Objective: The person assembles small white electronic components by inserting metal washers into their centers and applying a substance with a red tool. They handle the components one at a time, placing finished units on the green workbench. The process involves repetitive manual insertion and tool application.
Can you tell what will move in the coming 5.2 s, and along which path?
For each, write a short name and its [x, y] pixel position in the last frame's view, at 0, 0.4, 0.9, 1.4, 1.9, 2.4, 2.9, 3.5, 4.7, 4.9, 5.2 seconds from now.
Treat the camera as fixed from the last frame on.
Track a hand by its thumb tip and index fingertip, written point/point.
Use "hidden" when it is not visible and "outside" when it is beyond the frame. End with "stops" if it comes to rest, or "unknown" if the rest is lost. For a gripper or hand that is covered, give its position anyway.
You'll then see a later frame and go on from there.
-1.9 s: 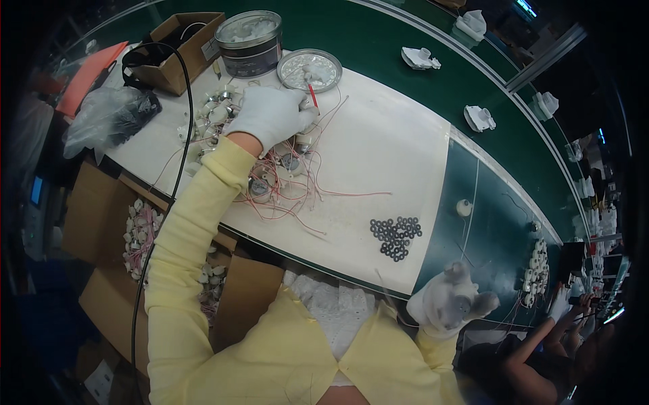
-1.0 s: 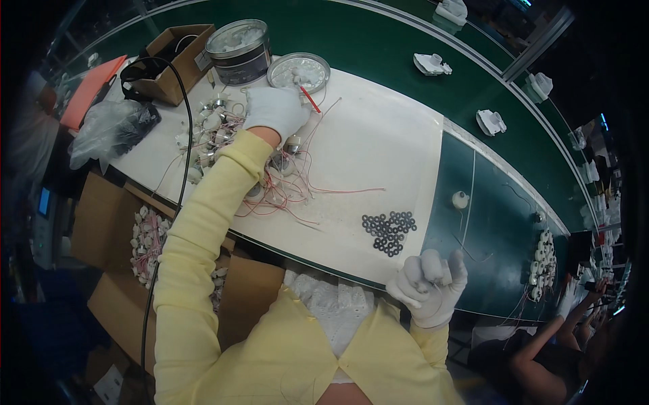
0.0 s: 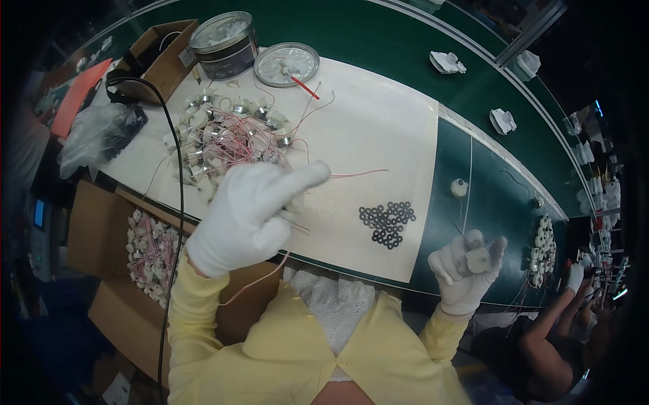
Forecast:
small white motor with red wires: [477, 260] [436, 238] [435, 227] [432, 227] [429, 243] [454, 221] [451, 226] [456, 209] stops
small white motor with red wires: [279, 211] [296, 198] [301, 209] [304, 212] [305, 211] [306, 211] [307, 214] hidden [428, 274] [445, 264] [441, 263]
small white motor with red wires: hidden hidden hidden hidden hidden hidden hidden hidden [144, 73] [143, 104] [254, 159]
left hand: [274, 220]/[312, 169] [298, 222]/[323, 196] [304, 222]/[321, 185] [303, 223]/[321, 185] [305, 223]/[320, 185] [303, 220]/[320, 183] [300, 218]/[321, 185] [378, 217]/[390, 195] [164, 72]/[158, 39] [165, 107]/[158, 61] [260, 165]/[282, 104]
right hand: [503, 239]/[476, 242] [435, 234]/[433, 221] [430, 226]/[433, 216] [425, 231]/[429, 216] [423, 251]/[427, 234] [459, 249]/[446, 230] [446, 249]/[446, 237] [415, 224]/[369, 205] [450, 249]/[417, 257] [467, 237]/[427, 243] [447, 240]/[437, 236]

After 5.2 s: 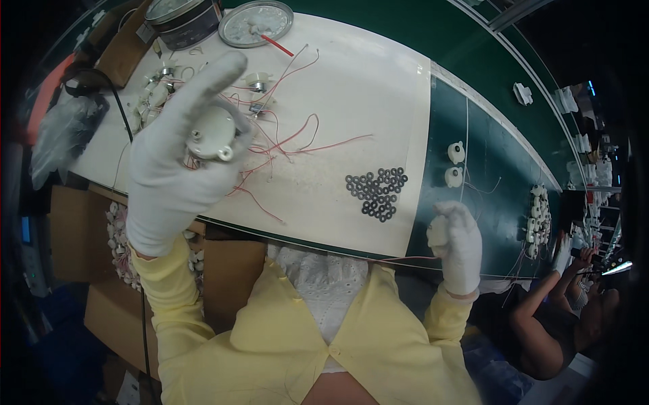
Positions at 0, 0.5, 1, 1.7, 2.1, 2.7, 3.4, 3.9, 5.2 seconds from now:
small white motor with red wires: [438, 236] [423, 216] [417, 220] [410, 228] [421, 236] [430, 221] [457, 216] [465, 175] [466, 162]
small white motor with red wires: [211, 133] [163, 144] [266, 182] [269, 191] [266, 193] [264, 186] [266, 177] [266, 180] [408, 205]
left hand: [220, 138]/[238, 60] [194, 168]/[170, 56] [261, 175]/[293, 120] [263, 181]/[294, 131] [258, 181]/[291, 132] [253, 183]/[287, 130] [253, 179]/[289, 126] [255, 179]/[289, 127] [279, 72]/[252, 85]
right hand: [445, 212]/[434, 206] [422, 212]/[420, 200] [413, 229]/[415, 206] [411, 236]/[409, 216] [424, 238]/[418, 223] [454, 228]/[459, 213] [449, 228]/[457, 227] [470, 193]/[470, 186] [409, 208]/[418, 200]

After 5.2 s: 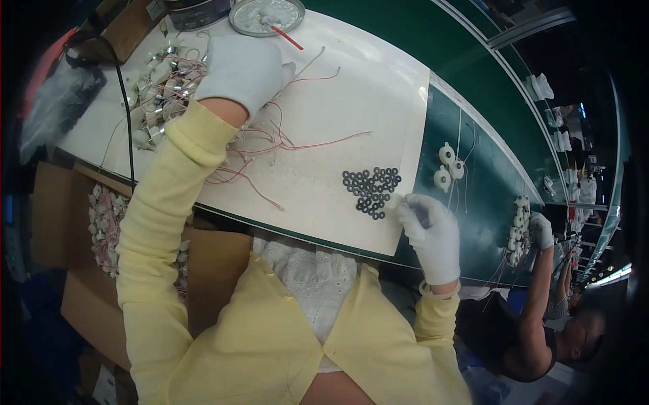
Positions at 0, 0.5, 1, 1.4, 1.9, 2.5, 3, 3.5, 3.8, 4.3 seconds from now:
small white motor with red wires: [400, 206] [394, 217] [379, 226] [379, 237] [395, 247] [401, 233] [403, 231] [395, 222] [397, 226] [389, 231]
small white motor with red wires: hidden hidden [302, 108] [294, 155] [296, 180] stops
left hand: [286, 66]/[257, 76] [304, 93]/[290, 89] [298, 105]/[289, 93] [294, 159]/[293, 126] [298, 189]/[297, 160] [299, 188]/[295, 161] [296, 188]/[296, 160] [298, 189]/[296, 161] [296, 188]/[299, 157] [294, 188]/[299, 156]
right hand: [401, 209]/[409, 202] [391, 217]/[391, 204] [377, 228]/[380, 213] [374, 238]/[368, 209] [405, 225]/[389, 224] [399, 236]/[404, 222] [394, 237]/[403, 222] [400, 231]/[394, 208] [408, 234]/[396, 215] [407, 228]/[395, 212]

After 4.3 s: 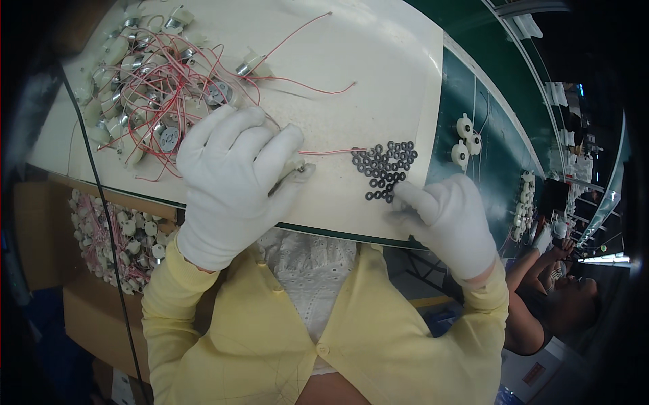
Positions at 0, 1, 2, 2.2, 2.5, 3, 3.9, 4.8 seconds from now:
small white motor with red wires: [401, 213] [473, 178] stops
small white motor with red wires: [294, 165] [294, 173] [381, 278] [379, 267] [440, 287] [512, 291] [522, 309] [408, 203]
small white motor with red wires: hidden hidden hidden hidden hidden hidden [210, 110] [279, 109]
left hand: [291, 171]/[297, 133] [290, 175]/[299, 137] [389, 305]/[386, 194] [385, 299]/[392, 189] [362, 250]/[373, 191] [236, 77]/[237, 45] [149, 19]/[146, 1] [280, 111]/[277, 89]
right hand: [419, 209]/[408, 192] [462, 188]/[479, 171] [340, 247]/[371, 255] [327, 232]/[356, 267] [382, 307]/[437, 238] [524, 319]/[508, 256] [544, 303]/[527, 292] [402, 211]/[407, 190]

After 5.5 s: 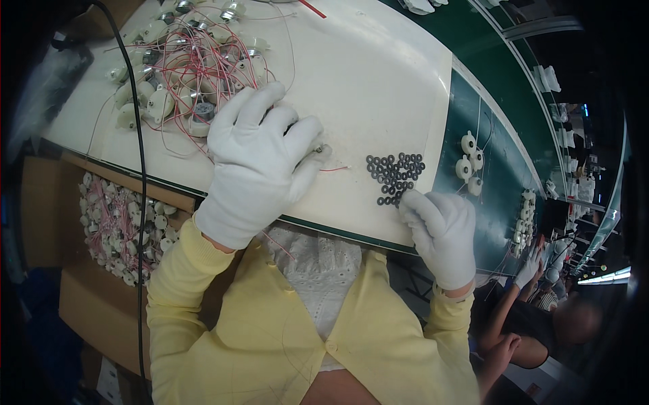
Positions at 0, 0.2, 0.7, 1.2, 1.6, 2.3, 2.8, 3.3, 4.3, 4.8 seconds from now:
small white motor with red wires: [409, 211] [410, 214] [413, 222] [429, 226] [437, 227] [464, 188] stops
small white motor with red wires: [312, 150] [312, 149] [306, 149] [298, 148] [292, 147] [286, 147] [256, 145] [320, 188] [461, 291] [404, 209]
left hand: [311, 148]/[313, 128] [311, 150]/[312, 128] [304, 149]/[310, 125] [296, 145]/[309, 123] [291, 143]/[304, 123] [290, 144]/[300, 124] [274, 136]/[279, 106] [244, 156]/[234, 96] [258, 106]/[265, 63] [269, 123]/[286, 97]
right hand: [412, 214]/[410, 199] [419, 223]/[414, 206] [415, 226]/[418, 216] [435, 211]/[441, 205] [426, 232]/[443, 227] [478, 204]/[481, 196] [477, 193]/[483, 180] [262, 239]/[278, 191] [478, 273]/[445, 254] [388, 207]/[405, 198]

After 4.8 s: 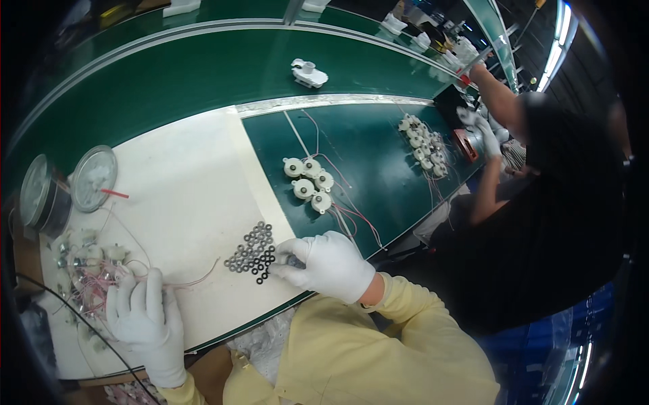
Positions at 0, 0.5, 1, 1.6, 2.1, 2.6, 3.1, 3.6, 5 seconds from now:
small white motor with red wires: [287, 263] [310, 257] [329, 274] [304, 241] [288, 242] [303, 249] [299, 258] [335, 236] [300, 256]
left hand: [161, 292]/[152, 273] [160, 295]/[150, 276] [168, 301]/[159, 280] [175, 313]/[164, 292] [175, 312]/[165, 290] [177, 310]/[166, 292] [173, 309]/[164, 290] [172, 310]/[162, 291] [180, 335]/[172, 303]
right hand: [278, 271]/[286, 252] [302, 267]/[297, 253] [327, 277]/[319, 267] [309, 243]/[298, 229] [296, 245]/[279, 237] [322, 247]/[297, 248] [300, 252]/[287, 244] [347, 233]/[337, 221] [295, 258]/[284, 245]

